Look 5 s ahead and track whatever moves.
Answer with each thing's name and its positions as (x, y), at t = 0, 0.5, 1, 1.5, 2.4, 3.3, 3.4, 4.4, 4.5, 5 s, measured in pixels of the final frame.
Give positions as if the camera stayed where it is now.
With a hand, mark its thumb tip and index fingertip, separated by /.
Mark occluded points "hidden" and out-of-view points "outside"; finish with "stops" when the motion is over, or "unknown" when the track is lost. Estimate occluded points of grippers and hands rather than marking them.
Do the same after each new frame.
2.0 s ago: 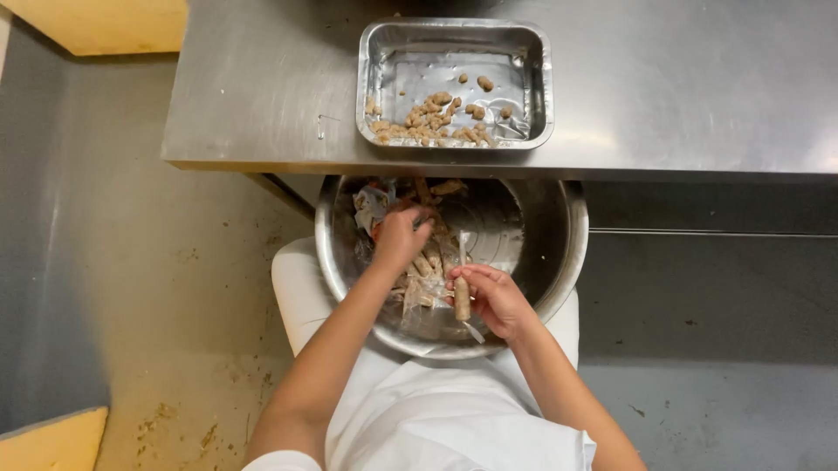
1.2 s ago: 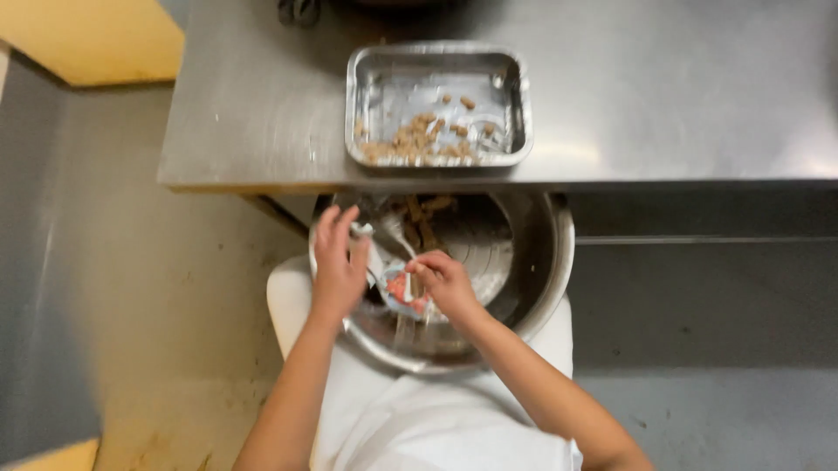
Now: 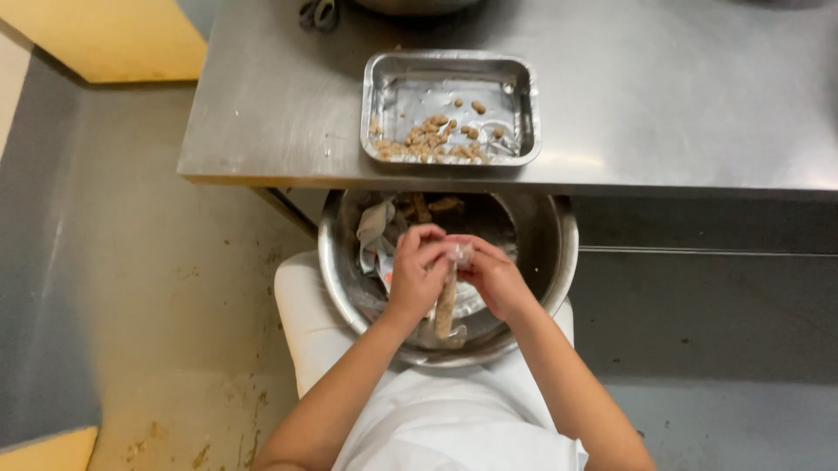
sausage in clear casing: (445, 306) (444, 274) (476, 283) (463, 267) (466, 284) (469, 284) (469, 282) hidden hidden (464, 342)
left hand: (454, 255)/(455, 252) (449, 242)/(458, 263) (347, 183)/(336, 149) (465, 248)/(473, 241) (460, 261)/(478, 246) (470, 259)/(479, 266) (466, 265)/(477, 275) (457, 301)/(454, 300) (456, 308)/(455, 306) (456, 321)/(456, 314)
right hand: (464, 252)/(448, 238) (453, 265)/(440, 275) (471, 272)/(463, 280) (479, 236)/(475, 233) (464, 258)/(453, 260) (473, 269)/(478, 276) (474, 258)/(473, 259) (463, 302)/(459, 302) (463, 304)/(460, 304) (459, 321)/(463, 314)

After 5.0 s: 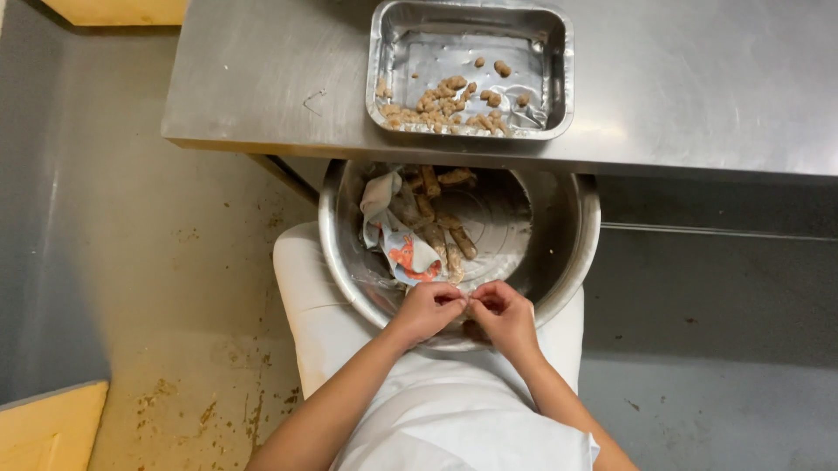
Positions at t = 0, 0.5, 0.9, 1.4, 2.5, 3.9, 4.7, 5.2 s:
white cloth with orange print: (395, 232) (395, 232) (419, 245) (394, 257) stops
sausage in clear casing: (473, 327) (478, 308) (469, 302) (447, 289) hidden hidden hidden hidden
sausage in clear casing: hidden hidden hidden hidden (471, 290) (468, 271) (503, 269) (464, 275)
left hand: (465, 305)/(465, 297) (465, 271)/(468, 265) (469, 276)/(463, 271) (424, 245)/(406, 212) (500, 249)/(501, 247) (473, 244)/(464, 254) (400, 155)/(403, 139) (459, 242)/(465, 252)
right hand: (468, 305)/(473, 298) (474, 278)/(463, 280) (464, 276)/(458, 282) (450, 262)/(439, 261) (493, 257)/(479, 232) (488, 233)/(484, 231) (483, 246)/(483, 256) (480, 258)/(480, 252)

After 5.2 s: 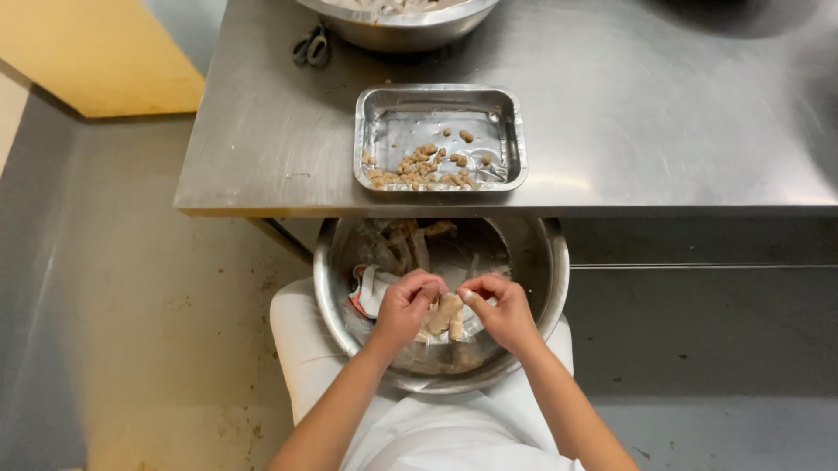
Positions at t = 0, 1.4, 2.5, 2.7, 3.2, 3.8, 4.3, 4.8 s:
thin needle with thread: (300, 175) (300, 175) (300, 175) (300, 175) (300, 175) (300, 175) (373, 220) (454, 270)
sausage in clear casing: (446, 311) (452, 339) (430, 289) hidden hidden hidden hidden hidden
sausage in clear casing: hidden hidden hidden (453, 313) (439, 321) (435, 310) (456, 318) (455, 301)
left hand: (439, 280)/(445, 289) (436, 304)/(439, 297) (426, 263)/(427, 288) (441, 228)/(445, 187) (444, 286)/(448, 307) (419, 265)/(426, 285) (360, 208)/(339, 186) (452, 270)/(451, 262)
right hand: (459, 294)/(459, 289) (442, 314)/(433, 315) (465, 285)/(477, 291) (455, 286)/(454, 281) (444, 294)/(434, 303) (445, 312)/(441, 324) (453, 308)/(450, 320) (468, 272)/(464, 273)

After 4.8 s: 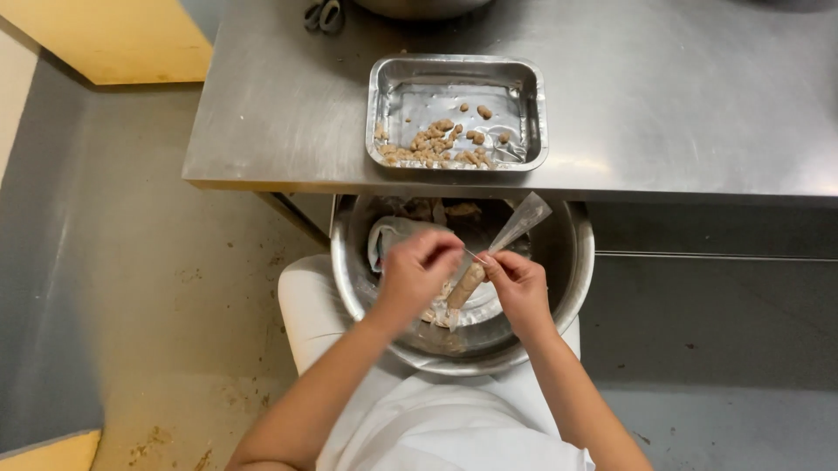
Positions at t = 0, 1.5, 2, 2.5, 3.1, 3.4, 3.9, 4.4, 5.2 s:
thin needle with thread: (469, 253) (343, 137) stops
sausage in clear casing: (466, 284) (482, 305) (559, 288) (477, 295) (453, 303) (461, 299) (470, 301) (463, 320) (469, 316)
left hand: (465, 252)/(465, 244) (472, 286)/(489, 264) (443, 213)/(444, 209) (475, 270)/(483, 277) (442, 248)/(467, 253) (415, 235)/(458, 226) (444, 190)/(420, 143) (459, 303)/(461, 301) (468, 288)/(471, 287)
right hand: (481, 255)/(477, 256) (472, 272)/(468, 286) (556, 292)/(545, 295) (479, 278)/(480, 282) (463, 293)/(466, 291) (478, 289)/(475, 287) (487, 291)/(485, 288) (465, 302)/(462, 300) (471, 295)/(465, 296)

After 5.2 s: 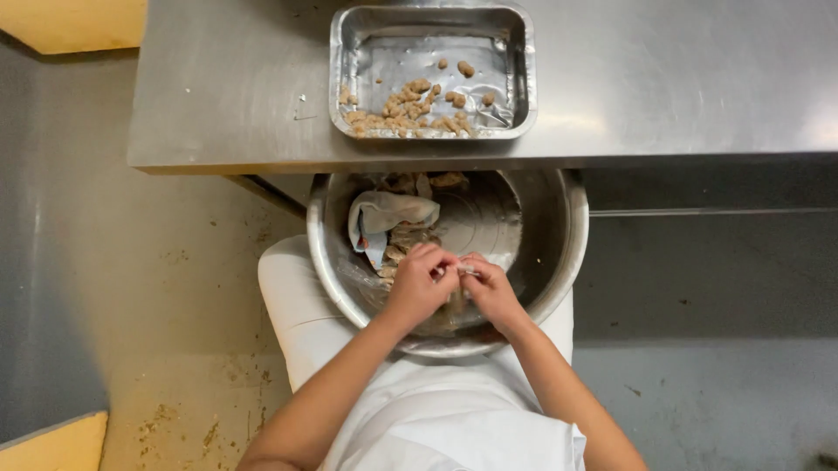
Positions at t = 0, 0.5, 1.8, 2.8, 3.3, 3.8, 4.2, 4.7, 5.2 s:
white cloth with orange print: (386, 218) (413, 240) (398, 247) stops
sausage in clear casing: (456, 298) (467, 284) hidden hidden hidden hidden hidden hidden hidden
sausage in clear casing: hidden hidden (460, 216) (443, 283) (447, 255) (460, 260) (474, 257) (498, 274) (456, 286)
left hand: (453, 269)/(456, 267) (461, 263)/(458, 254) (447, 256)/(448, 252) (336, 150)/(327, 137) (395, 214)/(415, 207) (433, 208)/(436, 216) (394, 174)/(404, 170) (433, 231)/(428, 222) (456, 260)/(466, 262)
right hand: (457, 275)/(451, 277) (462, 261)/(457, 265) (458, 224)/(462, 213) (449, 276)/(440, 286) (461, 235)/(457, 237) (478, 235)/(471, 237) (471, 246)/(463, 251) (491, 271)/(489, 282) (463, 265)/(466, 272)

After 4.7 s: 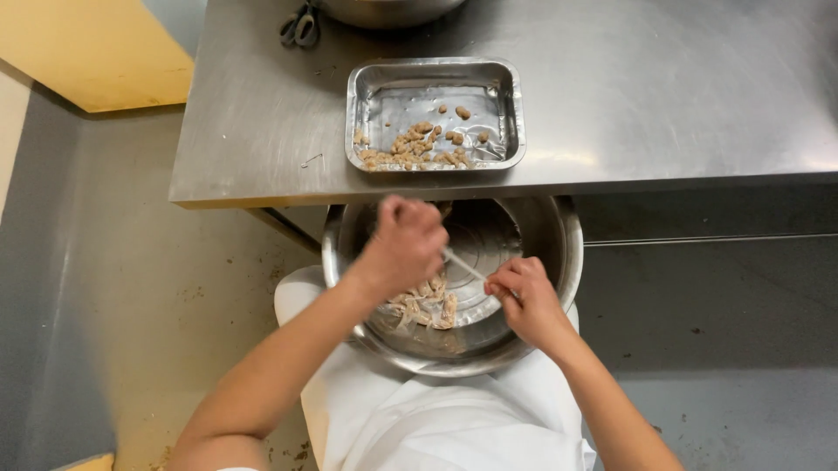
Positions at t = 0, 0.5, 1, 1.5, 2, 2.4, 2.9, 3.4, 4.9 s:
white cloth with orange print: (404, 248) (404, 248) (404, 248) (404, 248) (404, 248) (404, 248) (404, 248) (418, 259) (411, 313)
sausage in clear casing: (498, 289) (460, 304) (447, 308) (455, 330) (451, 312) (449, 332) (450, 332) (472, 309) hidden
left hand: (437, 250)/(432, 243) (458, 278)/(468, 280) (454, 281)/(455, 270) (448, 298)/(447, 299) (443, 294)/(441, 294) (444, 302)/(447, 296) (447, 292)/(449, 292) (432, 273)/(435, 268) (432, 221)/(447, 245)
right hand: (492, 287)/(489, 298) (466, 286)/(469, 292) (452, 294)/(452, 288) (464, 291)/(461, 283) (457, 296)/(458, 284) (452, 305)/(450, 302) (463, 297)/(464, 292) (474, 286)/(463, 289) (432, 263)/(428, 270)

